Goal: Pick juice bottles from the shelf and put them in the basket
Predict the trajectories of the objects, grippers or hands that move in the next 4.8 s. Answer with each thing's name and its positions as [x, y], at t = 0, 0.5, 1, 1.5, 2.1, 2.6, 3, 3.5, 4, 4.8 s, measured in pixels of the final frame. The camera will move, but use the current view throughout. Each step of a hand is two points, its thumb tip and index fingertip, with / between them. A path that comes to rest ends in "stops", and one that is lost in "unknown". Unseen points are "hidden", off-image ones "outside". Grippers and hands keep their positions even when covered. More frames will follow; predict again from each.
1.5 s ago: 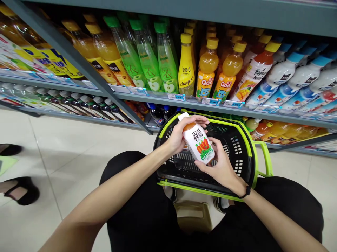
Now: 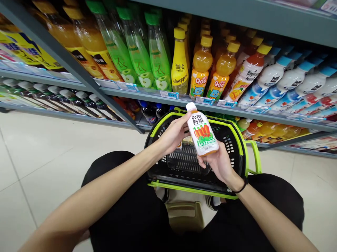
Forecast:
small carrot juice bottle with white label: [202, 132] [199, 133] [205, 136] [210, 143] [198, 134] [195, 135] [195, 139] [203, 142] [204, 140] [198, 134]
left hand: [193, 111]/[199, 116] [192, 110]/[198, 117] [201, 122]/[201, 118] [206, 140]/[206, 128] [196, 118]/[205, 113] [195, 117]/[205, 116] [195, 116]/[204, 119] [200, 118]/[197, 125] [196, 115]/[194, 126] [181, 103]/[192, 116]
right hand: [213, 137]/[198, 146] [210, 143]/[203, 138] [213, 139]/[197, 139] [213, 140]/[199, 145] [209, 140]/[203, 134] [205, 143]/[203, 143] [203, 143]/[199, 146] [212, 138]/[191, 154] [216, 139]/[190, 155] [198, 149]/[212, 130]

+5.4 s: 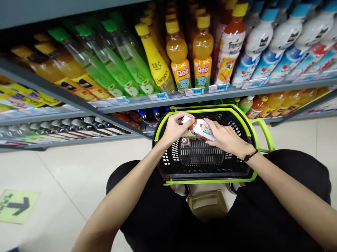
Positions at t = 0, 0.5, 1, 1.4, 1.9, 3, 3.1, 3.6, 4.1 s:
small carrot juice bottle with white label: [201, 128] [201, 144] [194, 141] [195, 142] [195, 142] [192, 144] stops
left hand: [195, 120]/[194, 121] [199, 146]/[199, 144] [195, 141]/[192, 139] [195, 145]/[195, 139] [194, 145]/[193, 140] outside unknown
right hand: [207, 142]/[204, 120] [214, 150]/[216, 146] unknown

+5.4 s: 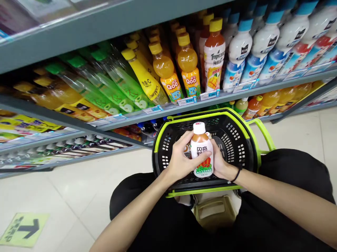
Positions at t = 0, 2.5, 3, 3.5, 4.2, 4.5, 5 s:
small carrot juice bottle with white label: [202, 152] [201, 152] [202, 153] [200, 151] [184, 139] [184, 141] [185, 142]
left hand: [211, 155]/[203, 140] [207, 153]/[204, 133] [207, 155]/[204, 144] [204, 149]/[198, 130] [175, 127]/[183, 118] [173, 132]/[183, 117] [178, 130]/[185, 118]

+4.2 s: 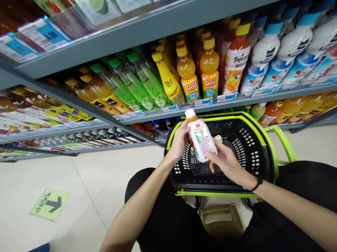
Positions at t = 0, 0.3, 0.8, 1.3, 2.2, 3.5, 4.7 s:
small carrot juice bottle with white label: [201, 138] [200, 140] [202, 141] [202, 141] [206, 141] [207, 138] [210, 138]
left hand: [193, 126]/[200, 118] [192, 130]/[201, 117] [197, 128]/[202, 118] [198, 129]/[203, 122] [203, 130]/[204, 125] [207, 133]/[202, 122] [208, 134]/[206, 122]
right hand: [205, 153]/[201, 141] [202, 164]/[209, 135] [202, 161]/[208, 136] [202, 162]/[208, 137] [201, 162]/[209, 137] [211, 140]/[204, 144] [213, 138]/[212, 144]

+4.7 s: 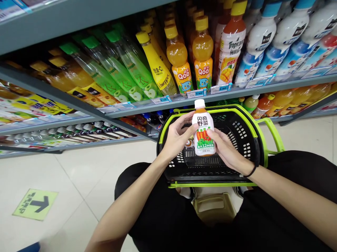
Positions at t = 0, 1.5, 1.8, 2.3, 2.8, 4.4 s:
small carrot juice bottle with white label: [203, 130] [211, 134] [215, 137] [215, 137] [202, 127] hidden
left hand: [200, 126]/[198, 114] [208, 141]/[208, 117] [213, 147]/[212, 122] [213, 147]/[212, 122] [194, 123]/[197, 113] unknown
right hand: [206, 130]/[205, 137] [218, 124]/[198, 128] [221, 123]/[201, 128] [219, 124]/[196, 133] [205, 130]/[204, 125] [224, 136]/[224, 133]

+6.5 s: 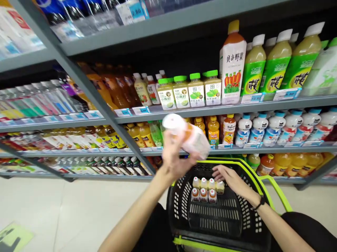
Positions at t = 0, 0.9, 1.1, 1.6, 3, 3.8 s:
small carrot juice bottle with white label: [190, 137] [217, 184] [216, 182] [209, 173] [206, 171] [206, 172]
left hand: [208, 162]/[190, 136] [220, 186]/[216, 168] [219, 182]/[215, 165] [211, 174]/[208, 161] [206, 173]/[206, 161] [205, 175]/[207, 160]
right hand: [220, 169]/[213, 175] [221, 174]/[204, 192] [219, 176]/[203, 188] [214, 175]/[208, 180] [207, 196]/[216, 183] [207, 197]/[217, 184]

